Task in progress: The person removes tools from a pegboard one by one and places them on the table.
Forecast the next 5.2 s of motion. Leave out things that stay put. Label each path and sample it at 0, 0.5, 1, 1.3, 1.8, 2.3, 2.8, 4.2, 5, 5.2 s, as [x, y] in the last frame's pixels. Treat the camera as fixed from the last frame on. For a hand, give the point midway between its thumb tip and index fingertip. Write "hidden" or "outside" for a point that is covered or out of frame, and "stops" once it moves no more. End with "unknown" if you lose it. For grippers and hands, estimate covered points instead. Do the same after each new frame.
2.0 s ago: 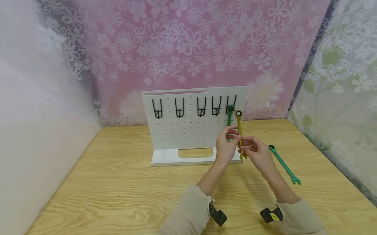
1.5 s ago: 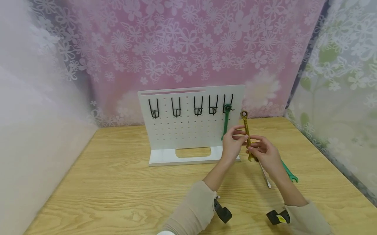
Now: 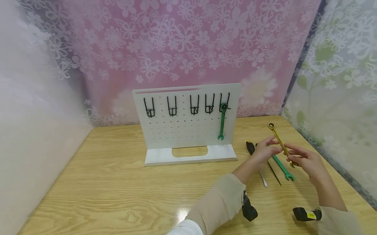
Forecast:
gold combination wrench: [282, 145] [284, 149] [288, 155] [287, 156] [286, 158] stops
left hand: [282, 141] [285, 147] [288, 153] [288, 154] [283, 151] [283, 151] [284, 146] [235, 121] [226, 121] [227, 122]
right hand: [288, 147] [290, 152] [294, 157] [296, 160] [295, 161] [297, 164] [299, 159] [255, 135] [229, 130] [229, 131]

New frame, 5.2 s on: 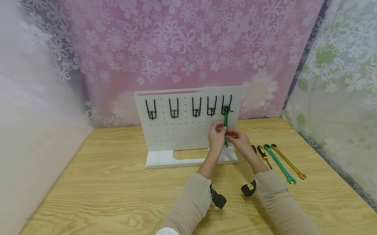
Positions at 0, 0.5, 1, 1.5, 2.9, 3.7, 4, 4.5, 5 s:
green combination wrench: [226, 126] [227, 127] [230, 128] [231, 129] [243, 132] [260, 134] [263, 133] [272, 137] [285, 141]
left hand: [228, 124] [230, 125] [233, 126] [234, 126] [246, 130] [263, 132] [267, 130] [275, 133] [288, 138]
right hand: [230, 133] [231, 135] [233, 135] [234, 136] [247, 141] [266, 144] [273, 148] [284, 150] [301, 151]

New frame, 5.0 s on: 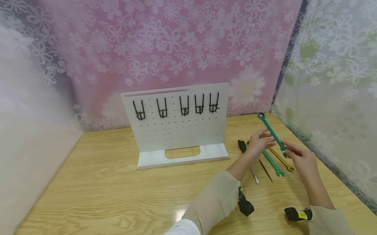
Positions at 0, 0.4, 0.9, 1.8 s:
green combination wrench: [273, 135] [281, 141] [286, 148] [284, 151]
left hand: [274, 132] [281, 139] [286, 146] [285, 149]
right hand: [287, 144] [296, 149] unknown

